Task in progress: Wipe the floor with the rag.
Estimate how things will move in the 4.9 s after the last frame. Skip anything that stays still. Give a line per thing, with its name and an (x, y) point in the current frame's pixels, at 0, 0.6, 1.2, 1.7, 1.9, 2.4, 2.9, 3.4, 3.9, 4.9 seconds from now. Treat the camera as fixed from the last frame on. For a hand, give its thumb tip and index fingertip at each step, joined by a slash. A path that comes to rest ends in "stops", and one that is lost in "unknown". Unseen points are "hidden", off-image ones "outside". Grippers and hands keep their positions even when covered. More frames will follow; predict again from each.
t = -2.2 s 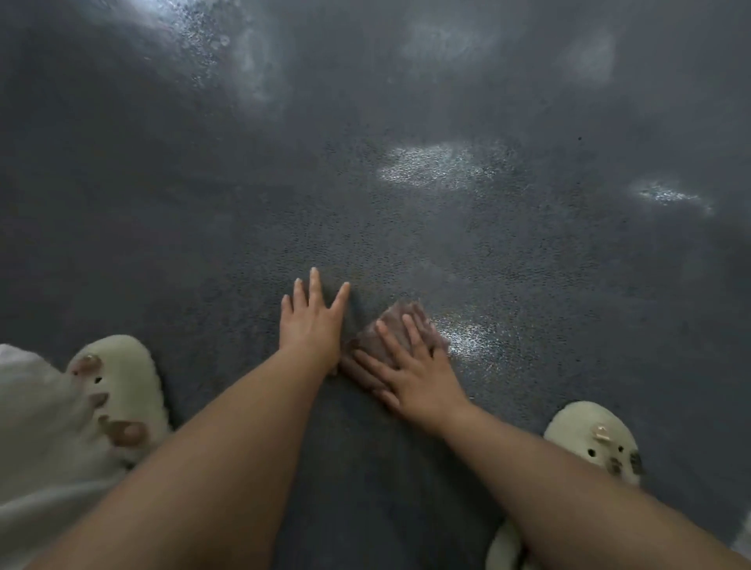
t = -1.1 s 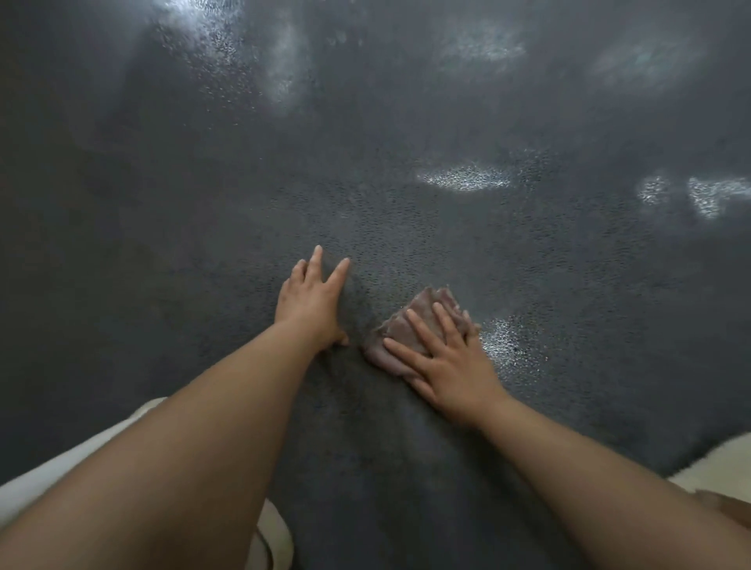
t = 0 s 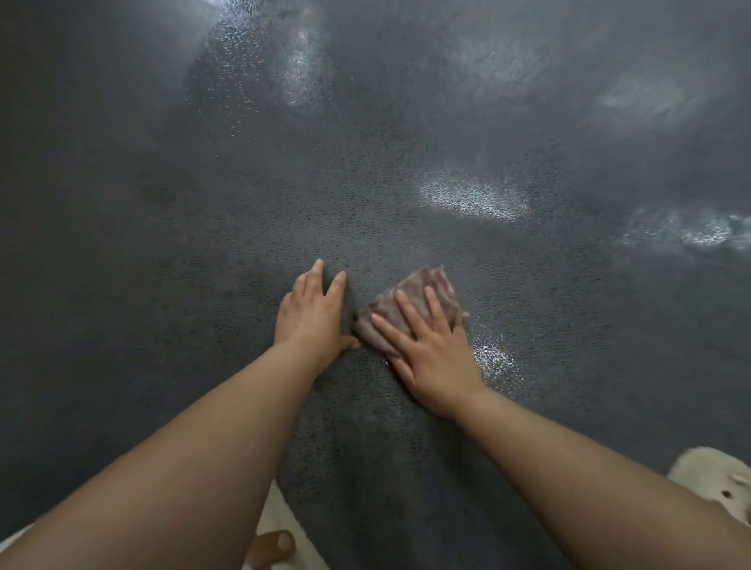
pinkish-brown rag: (413, 314) (535, 305) (382, 287) (301, 296) (312, 251) (221, 289) (239, 310) (250, 304) (155, 223) (140, 229)
left hand: (358, 334)/(338, 261) (343, 373)/(327, 287) (286, 364)/(263, 277) (288, 363)/(216, 291) (289, 361)/(215, 290) (183, 329)/(173, 305) (219, 311)/(207, 307) (247, 307)/(221, 287) (157, 261)/(149, 249) (184, 211)/(131, 193)
right hand: (389, 354)/(380, 321) (495, 309)/(516, 278) (373, 315)/(360, 281) (285, 346)/(271, 315) (312, 282)/(296, 260) (195, 329)/(191, 315) (222, 289)/(236, 258) (258, 294)/(241, 275) (192, 229)/(177, 233) (304, 274)/(309, 233)

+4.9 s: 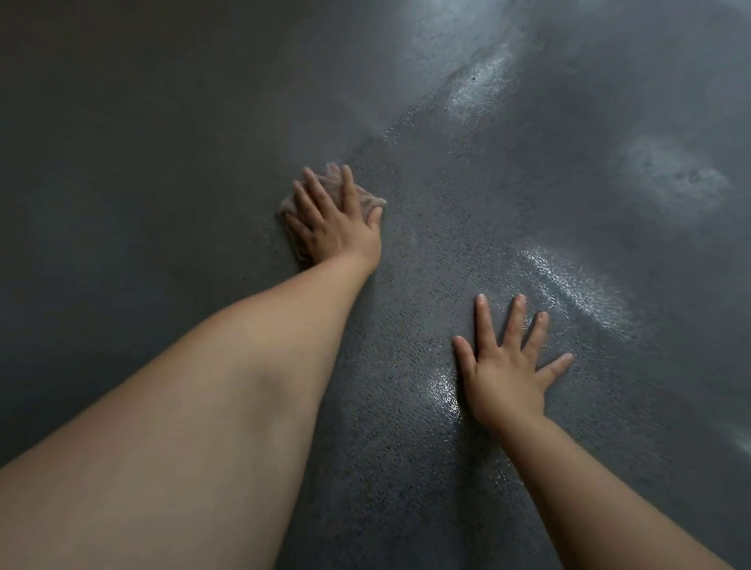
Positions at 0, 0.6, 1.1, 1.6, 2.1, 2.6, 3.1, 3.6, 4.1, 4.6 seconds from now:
pinkish-brown rag: (329, 202) (439, 159) (467, 156) (337, 170) (511, 333) (265, 249) (333, 201) (432, 297) (386, 326) (332, 367)
left hand: (375, 206)/(341, 166) (471, 183)/(476, 143) (511, 180)/(515, 142) (378, 185)/(369, 155) (516, 380)/(540, 339) (309, 258)/(290, 223) (363, 210)/(347, 171) (464, 327)/(464, 281) (403, 360)/(414, 310) (371, 395)/(374, 353)
right hand: (455, 333)/(481, 292) (454, 334)/(487, 295) (454, 335)/(486, 294) (462, 332)/(483, 291) (549, 369)/(559, 357) (475, 421)/(515, 383) (468, 421)/(514, 382) (525, 440)/(560, 414) (498, 462)/(524, 424) (484, 489)/(516, 444)

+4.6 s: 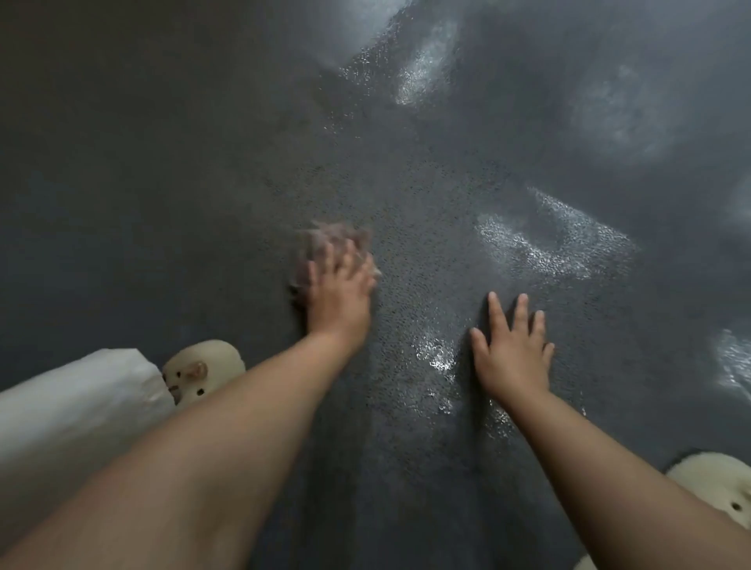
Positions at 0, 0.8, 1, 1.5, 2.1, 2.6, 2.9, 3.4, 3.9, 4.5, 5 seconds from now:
pinkish-brown rag: (334, 259) (230, 224) (235, 218) (285, 248) (343, 297) (308, 253) (243, 301) (366, 301) (422, 352) (462, 375) (557, 237)
left hand: (370, 272)/(367, 245) (260, 234)/(224, 198) (251, 218)/(242, 196) (322, 253)/(293, 218) (391, 317)/(361, 279) (339, 265)/(316, 224) (283, 294)/(246, 277) (393, 325)/(385, 275) (468, 409)/(453, 369) (411, 334)/(427, 273) (403, 361)/(421, 271)
right hand: (474, 326)/(494, 291) (466, 330)/(491, 295) (465, 330)/(490, 294) (466, 331)/(491, 295) (466, 332)/(491, 294) (466, 331)/(490, 293) (464, 331)/(491, 292) (465, 330)/(490, 291) (491, 320)/(495, 296) (414, 400)/(418, 361) (519, 236)/(536, 207)

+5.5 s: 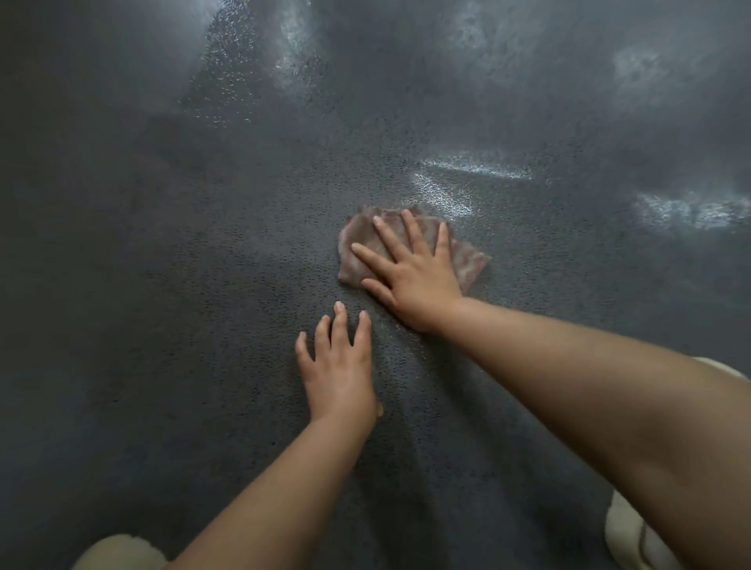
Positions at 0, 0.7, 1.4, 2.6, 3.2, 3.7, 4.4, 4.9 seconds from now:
pinkish-brown rag: (404, 249) (441, 248) (475, 338) (584, 289) (581, 451) (637, 329) (576, 428) (704, 327)
left hand: (377, 397)/(358, 300) (373, 398)/(358, 300) (377, 404)/(367, 307) (491, 438)/(501, 347) (489, 423)/(503, 348) (491, 433)/(503, 346) (503, 390)/(502, 349) (573, 377)/(568, 321)
right hand: (361, 278)/(353, 238) (399, 262)/(404, 225) (446, 361)/(438, 324) (551, 302)/(555, 261) (546, 482)/(552, 435) (600, 338)/(613, 298) (537, 454)/(544, 411) (668, 335)/(681, 300)

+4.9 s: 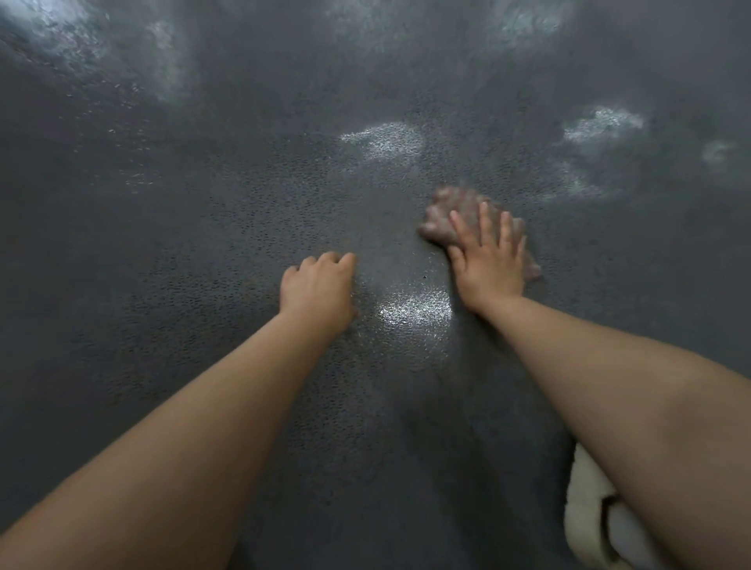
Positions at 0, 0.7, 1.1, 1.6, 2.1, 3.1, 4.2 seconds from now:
pinkish-brown rag: (475, 228) (494, 308) (638, 321) (537, 362) (675, 344) (519, 273) (624, 172)
left hand: (359, 305)/(348, 255) (453, 308)/(462, 263) (468, 381)/(480, 291) (467, 379)/(477, 294) (466, 379)/(478, 294) (460, 373)/(477, 292) (448, 304)/(420, 223)
right hand: (449, 244)/(455, 209) (471, 333)/(463, 298) (611, 320)/(633, 296) (502, 376)/(510, 347) (642, 327)/(675, 321) (489, 293)/(485, 257) (599, 167)/(616, 151)

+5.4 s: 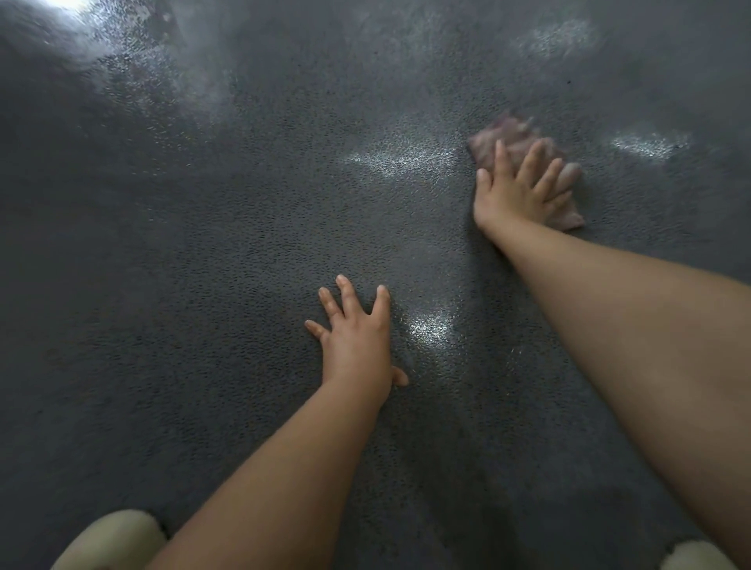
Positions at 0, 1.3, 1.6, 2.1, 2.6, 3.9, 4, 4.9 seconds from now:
pinkish-brown rag: (526, 167) (641, 381) (607, 450) (559, 456) (689, 553) outside outside outside
left hand: (404, 371)/(377, 277) (438, 562)/(453, 460) outside/(454, 472) outside/(452, 469) outside/(453, 467) (594, 500)/(603, 395) (593, 499)/(600, 394) (543, 562)/(548, 448)
right hand: (478, 170)/(498, 142) (604, 389)/(625, 354) (558, 443)/(587, 409) (527, 478)/(531, 429) (639, 543)/(675, 512) outside outside outside

